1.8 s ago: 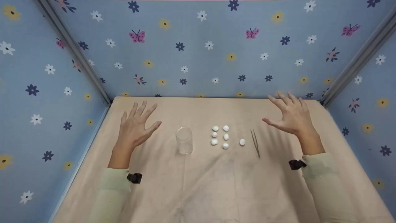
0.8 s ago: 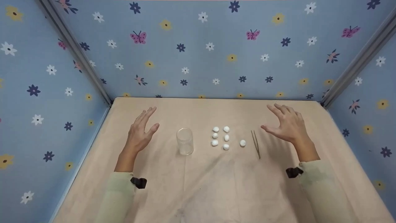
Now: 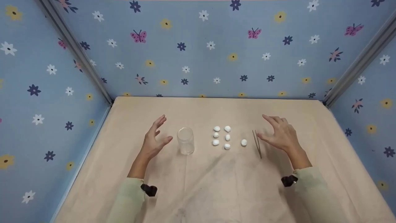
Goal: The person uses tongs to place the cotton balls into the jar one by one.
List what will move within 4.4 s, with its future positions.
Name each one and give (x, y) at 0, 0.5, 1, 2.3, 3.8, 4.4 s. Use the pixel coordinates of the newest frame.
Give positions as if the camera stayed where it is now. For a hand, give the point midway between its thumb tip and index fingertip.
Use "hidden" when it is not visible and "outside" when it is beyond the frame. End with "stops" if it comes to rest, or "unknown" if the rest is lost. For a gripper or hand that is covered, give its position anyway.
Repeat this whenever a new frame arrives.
left hand: (164, 123) (172, 131) (173, 134) (180, 135) stops
right hand: (256, 122) (255, 127) (252, 132) (251, 139) (255, 138) (255, 138)

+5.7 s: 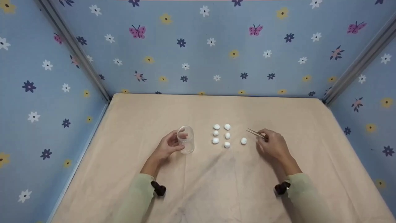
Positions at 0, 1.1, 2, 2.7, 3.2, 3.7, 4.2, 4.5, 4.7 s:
metal tweezers: (257, 134) (243, 142) (238, 146) (238, 145) (240, 140) (241, 135) (237, 129) (233, 128) (230, 127)
white cotton ball: (227, 145) (227, 145) (227, 145) (226, 145) (228, 139) (229, 133) (225, 126) (220, 125) (217, 124)
right hand: (254, 133) (240, 141) (236, 145) (235, 144) (237, 139) (239, 133) (234, 128) (231, 127) (228, 125)

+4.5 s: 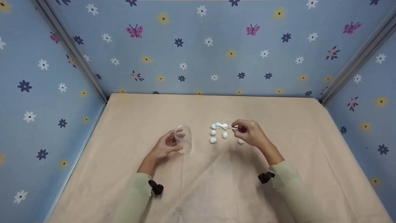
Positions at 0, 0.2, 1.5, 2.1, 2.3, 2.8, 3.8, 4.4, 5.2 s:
metal tweezers: (230, 128) (227, 126) (201, 127) (198, 128) (198, 128) (198, 128) (213, 121) (226, 119) (238, 122)
white cotton ball: (218, 125) (215, 123) (187, 126) (185, 126) (185, 127) (188, 143) stops
right hand: (229, 126) (225, 125) (199, 125) (196, 126) (196, 126) (197, 126) (208, 119) (222, 118) (235, 121)

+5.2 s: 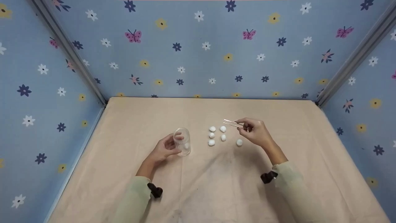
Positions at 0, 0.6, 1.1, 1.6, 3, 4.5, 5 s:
metal tweezers: (236, 125) (233, 131) (226, 138) (222, 142) (222, 144) (226, 130) (226, 127)
white cotton ball: (211, 143) (211, 143) (211, 143) (211, 143) (211, 143) (214, 128) (213, 124)
right hand: (233, 123) (228, 129) (223, 136) (219, 140) (219, 143) (223, 129) (223, 125)

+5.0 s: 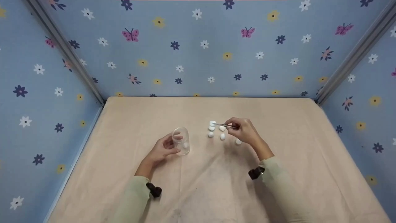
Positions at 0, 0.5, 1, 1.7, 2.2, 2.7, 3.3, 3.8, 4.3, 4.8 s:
metal tweezers: (225, 126) (222, 123) (217, 121) (206, 124) (199, 125) (194, 127) (193, 127) (195, 127) (200, 126) (204, 125)
white cotton ball: (212, 123) (209, 121) (204, 119) (193, 122) (185, 124) (180, 126) (181, 150) stops
right hand: (222, 124) (218, 121) (214, 120) (203, 122) (196, 123) (192, 125) (191, 125) (192, 125) (197, 124) (202, 124)

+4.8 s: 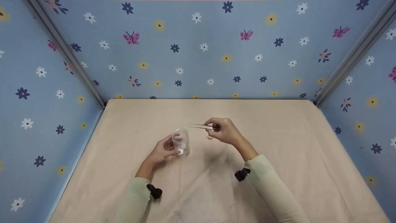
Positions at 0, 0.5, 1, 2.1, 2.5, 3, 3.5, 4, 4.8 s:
metal tweezers: (204, 126) (212, 127) (219, 128) (221, 130) (221, 133) (219, 135) stops
right hand: (202, 125) (208, 125) (215, 126) (217, 129) (217, 131) (217, 134) stops

